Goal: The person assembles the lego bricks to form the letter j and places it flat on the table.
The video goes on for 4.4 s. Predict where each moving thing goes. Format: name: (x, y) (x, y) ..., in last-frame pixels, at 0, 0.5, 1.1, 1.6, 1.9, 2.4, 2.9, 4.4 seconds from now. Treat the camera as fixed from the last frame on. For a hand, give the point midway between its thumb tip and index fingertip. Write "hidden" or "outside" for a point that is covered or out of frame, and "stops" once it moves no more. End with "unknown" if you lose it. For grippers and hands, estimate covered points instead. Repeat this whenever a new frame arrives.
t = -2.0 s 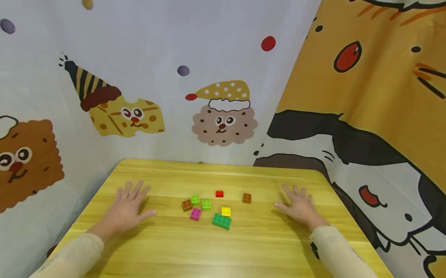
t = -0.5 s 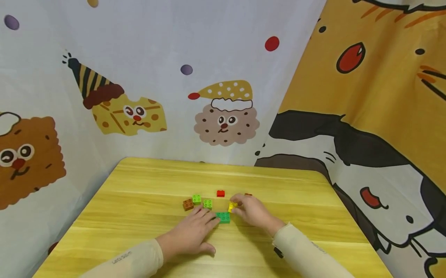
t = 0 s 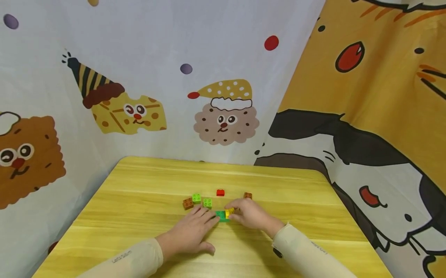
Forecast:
magenta square brick: hidden hidden hidden hidden (198, 213) (207, 208) (214, 213) hidden
left hand: (219, 235) (219, 235) (218, 231) (203, 219) (201, 214) (210, 213) (216, 216) (215, 217)

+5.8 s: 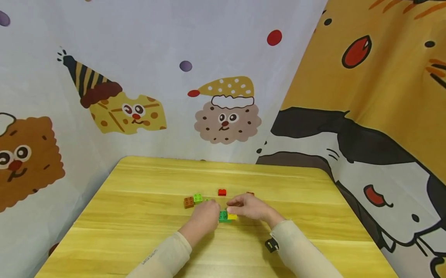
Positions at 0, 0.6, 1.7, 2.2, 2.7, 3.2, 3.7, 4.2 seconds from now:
brown square brick: (250, 194) (250, 194) (248, 197) (247, 198) (246, 201) (245, 202) (241, 202) (236, 200)
right hand: (229, 208) (248, 192) (248, 200) (248, 200) (246, 203) (244, 205) (238, 205) (233, 203)

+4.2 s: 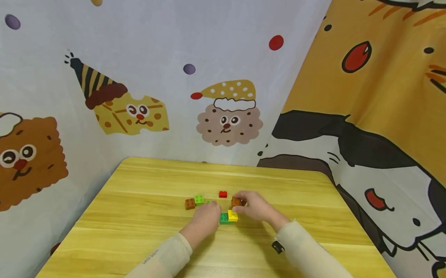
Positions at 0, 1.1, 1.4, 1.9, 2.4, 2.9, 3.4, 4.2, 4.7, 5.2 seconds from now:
yellow square brick: (233, 215) (233, 215) (233, 215) (233, 215) (233, 215) (233, 215) (233, 215) (232, 221) (233, 225) (234, 225)
brown square brick: (237, 202) (234, 210) (234, 211) (233, 210) (234, 211) (234, 210) (234, 211) (233, 212) (235, 215) (235, 215)
right hand: (234, 204) (230, 213) (229, 213) (229, 209) (228, 210) (228, 210) (229, 210) (229, 211) (229, 216) (229, 216)

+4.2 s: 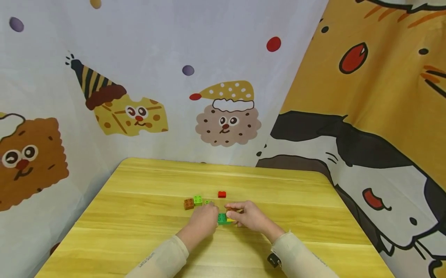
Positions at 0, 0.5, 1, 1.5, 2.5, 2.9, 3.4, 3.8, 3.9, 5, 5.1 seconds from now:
brown square brick: (232, 212) (233, 215) (233, 215) (231, 216) (230, 215) (230, 216) (231, 218) stops
lime green square brick: (208, 202) (208, 202) (208, 202) (208, 202) (240, 206) (235, 207) (232, 211) (231, 212) stops
left hand: (217, 224) (217, 228) (218, 227) (198, 212) (215, 227) stops
right hand: (227, 211) (228, 216) (228, 215) (227, 206) (238, 211) (233, 207) (227, 212) (235, 197) (236, 196) (229, 209) (228, 210)

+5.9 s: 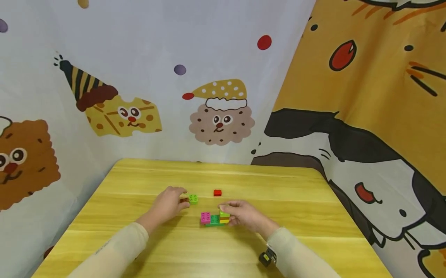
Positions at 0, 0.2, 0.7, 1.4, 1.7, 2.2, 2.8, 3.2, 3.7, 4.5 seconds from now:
brown square brick: (184, 201) (184, 202) (185, 203) (187, 202) (188, 203) (187, 203) (184, 200) (209, 201) (220, 206) (223, 207)
left hand: (190, 200) (186, 202) (188, 205) (188, 209) (187, 209) (187, 208) (186, 204) (212, 204) (225, 210) (228, 210)
right hand: (221, 209) (222, 209) (226, 207) (225, 222) (224, 222) (223, 222) (223, 220) stops

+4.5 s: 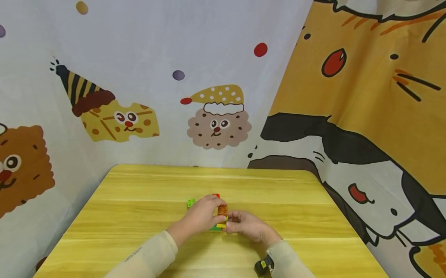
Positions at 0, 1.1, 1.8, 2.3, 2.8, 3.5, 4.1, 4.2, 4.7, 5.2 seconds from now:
lime green square brick: (190, 203) (190, 203) (190, 203) (190, 203) (193, 201) (222, 205) stops
left hand: (227, 213) (227, 214) (221, 216) (189, 200) (194, 204) (224, 209) (224, 211) (223, 211) (223, 212) (213, 199)
right hand: (225, 221) (224, 214) (221, 215) (221, 215) (221, 215) (227, 209) (225, 211) (223, 212) (223, 214) (227, 208)

